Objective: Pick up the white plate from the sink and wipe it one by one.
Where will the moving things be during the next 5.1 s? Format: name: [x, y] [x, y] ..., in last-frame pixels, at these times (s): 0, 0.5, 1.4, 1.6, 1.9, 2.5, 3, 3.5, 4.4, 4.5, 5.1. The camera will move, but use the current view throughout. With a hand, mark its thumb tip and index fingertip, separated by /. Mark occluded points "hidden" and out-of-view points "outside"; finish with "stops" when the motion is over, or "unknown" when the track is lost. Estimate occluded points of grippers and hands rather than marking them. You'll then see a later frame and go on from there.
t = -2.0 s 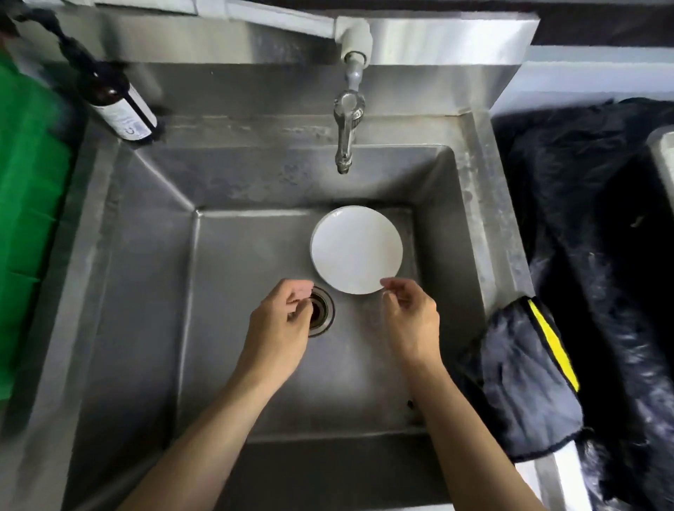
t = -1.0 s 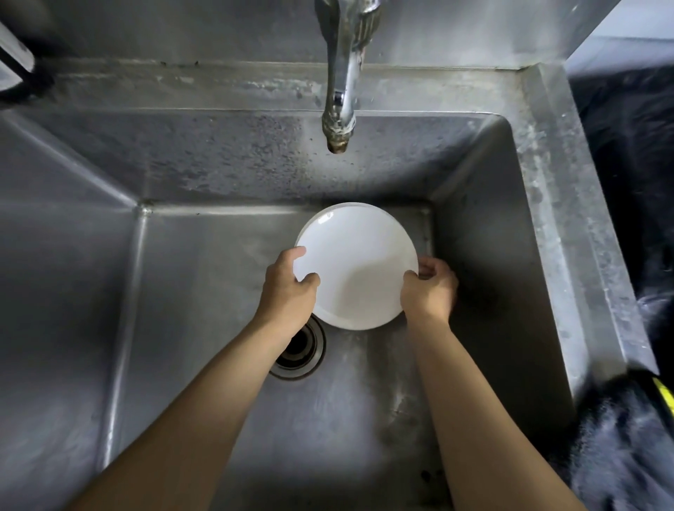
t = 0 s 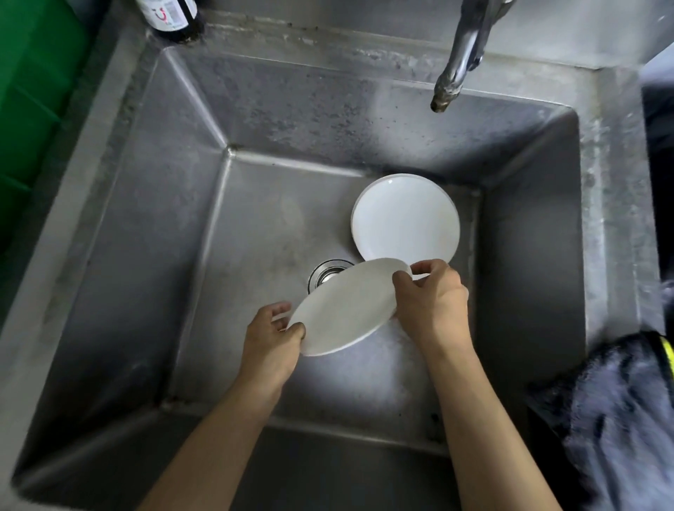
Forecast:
white plate: [349, 307] [335, 301] [405, 372] [495, 470] outside hidden hidden hidden hidden hidden hidden
gray and yellow cloth: [613, 421] [613, 421] [592, 389] [559, 368] [568, 368] [590, 235] [541, 193] [433, 154] [437, 148] [354, 189] [503, 128]
left hand: [295, 330]/[290, 306] [267, 291]/[279, 295] [269, 273]/[306, 304] [312, 306]/[345, 336] [310, 313]/[349, 344] unknown
right hand: [405, 272]/[413, 269] [404, 321]/[411, 306] [582, 421]/[602, 377] [556, 433]/[639, 369] [609, 428]/[643, 375] unknown

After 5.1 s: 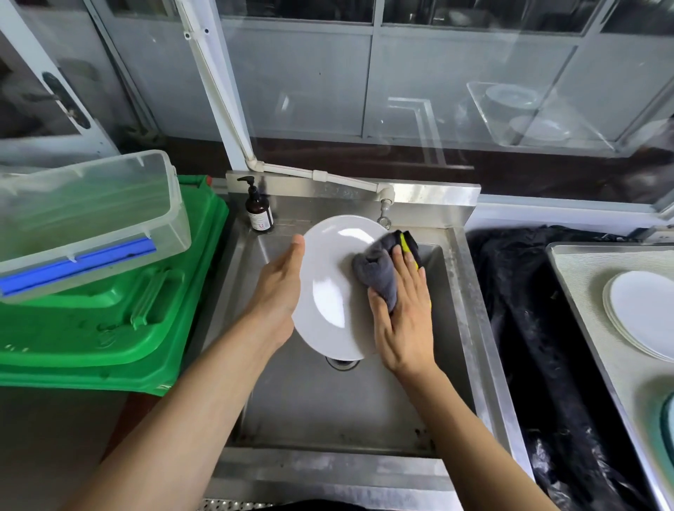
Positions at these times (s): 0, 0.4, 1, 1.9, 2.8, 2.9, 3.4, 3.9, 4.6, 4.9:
white plate: [344, 288] [345, 282] [347, 303] [330, 270] [339, 272] [342, 273] [351, 275] [341, 294] [338, 258] [338, 272]
gray and yellow cloth: [385, 266] [339, 308] [353, 265] [337, 315] [418, 282] [424, 283] [422, 264] [366, 245] [360, 314] [396, 266]
left hand: [298, 234]/[317, 247] [289, 236]/[312, 256] [295, 252]/[314, 265] [262, 229]/[276, 241] [280, 244]/[292, 255] [285, 247]/[293, 253] [303, 232]/[323, 232] [321, 249]/[333, 247] [285, 223]/[307, 232] [292, 228]/[306, 231]
right hand: [378, 286]/[392, 251] [312, 346]/[307, 298] [326, 287]/[329, 245] [306, 350]/[305, 302] [396, 270]/[395, 271] [403, 271]/[400, 267] [418, 255]/[416, 238] [359, 251]/[361, 214] [345, 345]/[347, 293] [385, 266]/[396, 234]

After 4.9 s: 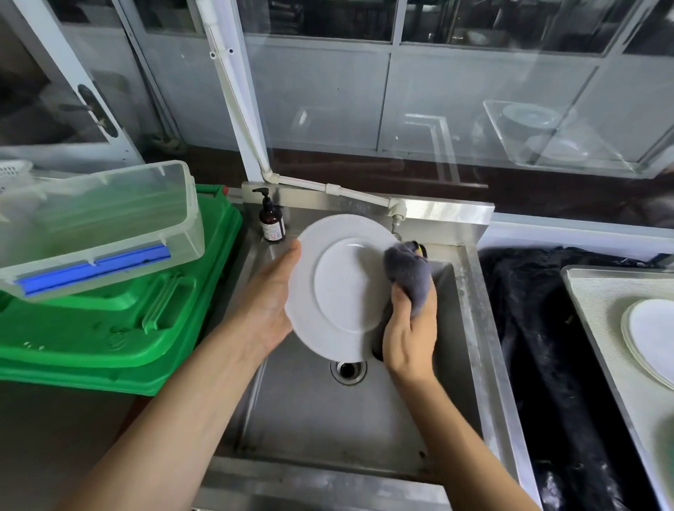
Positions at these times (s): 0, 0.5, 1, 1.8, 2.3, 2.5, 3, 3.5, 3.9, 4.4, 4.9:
white plate: [345, 288] [342, 279] [336, 292] [348, 301] [345, 272] [341, 265] [347, 286] [358, 322] [396, 350] [424, 344] [415, 333]
gray and yellow cloth: [404, 284] [344, 302] [361, 280] [346, 259] [341, 298] [330, 321] [408, 285] [392, 287] [510, 360] [503, 392] [510, 386]
left hand: [302, 243]/[316, 246] [300, 244]/[310, 252] [301, 247]/[309, 251] [302, 257]/[312, 258] [295, 241]/[308, 246] [284, 231]/[301, 244] [301, 244]/[319, 244] [331, 274]/[335, 277] [369, 300]/[367, 304] [402, 307]/[404, 323] [442, 352]/[443, 344]
right hand: [393, 284]/[406, 252] [322, 336]/[320, 280] [336, 298]/[347, 255] [332, 262]/[331, 226] [315, 314]/[323, 265] [300, 369]/[297, 307] [406, 282]/[404, 262] [394, 286]/[385, 277] [500, 363]/[517, 350] [473, 385]/[487, 368] [450, 325]/[448, 340]

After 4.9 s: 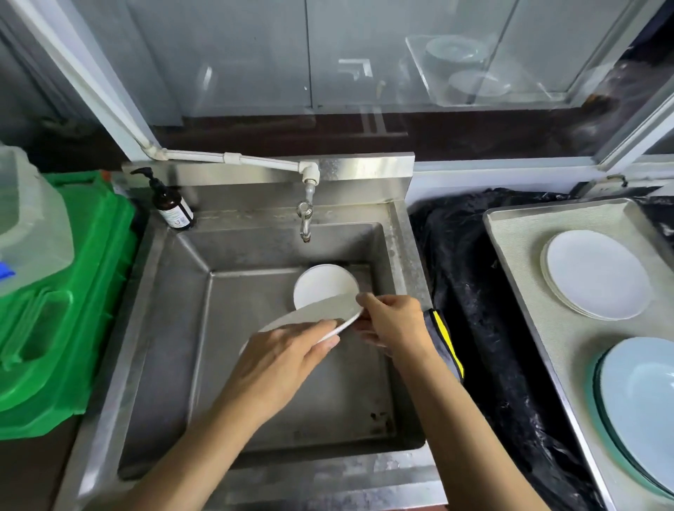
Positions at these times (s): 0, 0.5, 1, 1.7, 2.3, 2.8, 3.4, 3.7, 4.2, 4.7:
white plate: [307, 319] [297, 329] [331, 334] [494, 313] [594, 293] [596, 275] [597, 273] stops
left hand: [335, 337]/[341, 325] [288, 359]/[293, 332] [274, 326]/[280, 299] [459, 297]/[478, 278] [571, 272]/[596, 259] [573, 264]/[592, 250] [573, 266]/[591, 253] [559, 272]/[587, 262] [427, 297]/[443, 286] [276, 337]/[288, 326]
right hand: [360, 297]/[356, 315] [352, 330]/[342, 326] [395, 332]/[388, 331] [579, 323]/[572, 316] outside/[659, 307] [665, 286]/[654, 288] [655, 280]/[649, 271] [613, 277]/[604, 265] [470, 294]/[461, 286] [329, 331]/[321, 322]

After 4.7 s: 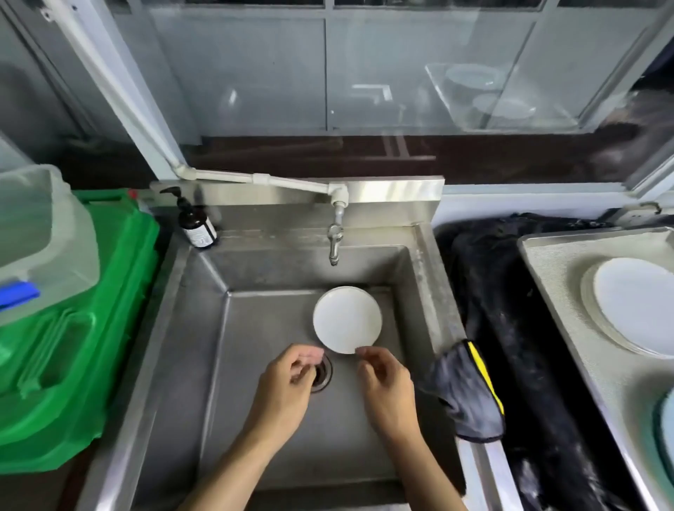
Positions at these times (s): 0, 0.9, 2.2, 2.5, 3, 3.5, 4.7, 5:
white plate: [347, 319] [347, 319] [317, 364] [316, 371] [314, 353] [329, 353] [324, 365] [326, 361]
gray and yellow cloth: [467, 390] [467, 390] [467, 390] [467, 390] [467, 390] [464, 385] [370, 310] [340, 311]
left hand: [306, 370]/[320, 358] [313, 334]/[313, 318] [281, 394]/[273, 377] [276, 398]/[273, 387] [270, 347]/[283, 343] [272, 335]/[289, 341] [265, 309]/[287, 320] [258, 296]/[285, 311]
right hand: [362, 365]/[354, 354] [375, 325]/[378, 315] [347, 343]/[351, 337] [348, 352]/[350, 348] [350, 379]/[361, 366] [431, 380]/[439, 363] [362, 333]/[379, 293] [286, 348]/[312, 291]

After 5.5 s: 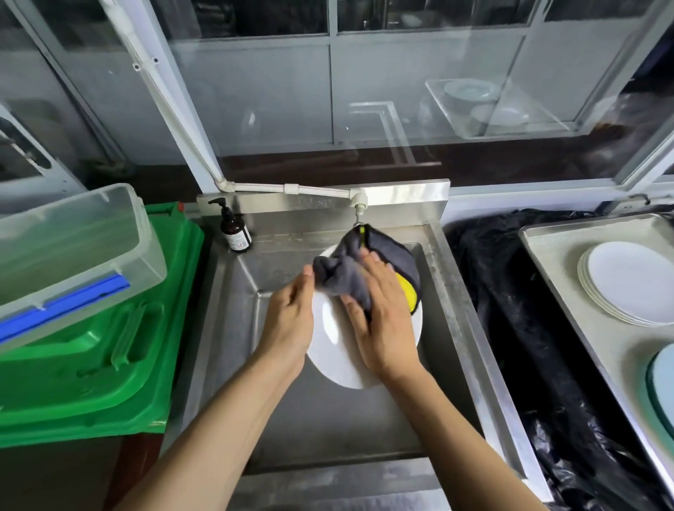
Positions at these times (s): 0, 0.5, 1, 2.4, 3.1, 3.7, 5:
white plate: [360, 315] [355, 305] [358, 305] [336, 296] [330, 272] [351, 294] [315, 277]
gray and yellow cloth: [369, 272] [380, 271] [358, 292] [378, 264] [358, 331] [342, 290] [343, 321]
left hand: [307, 268]/[328, 274] [307, 263]/[327, 271] [305, 265]/[324, 272] [274, 258]/[291, 267] [260, 246]/[273, 251] [294, 259]/[314, 267] [244, 240]/[260, 254]
right hand: [349, 289]/[359, 255] [350, 286]/[359, 253] [331, 324]/[332, 281] [359, 278]/[365, 246] [344, 347]/[343, 310] [312, 313]/[308, 271] [328, 342]/[328, 303]

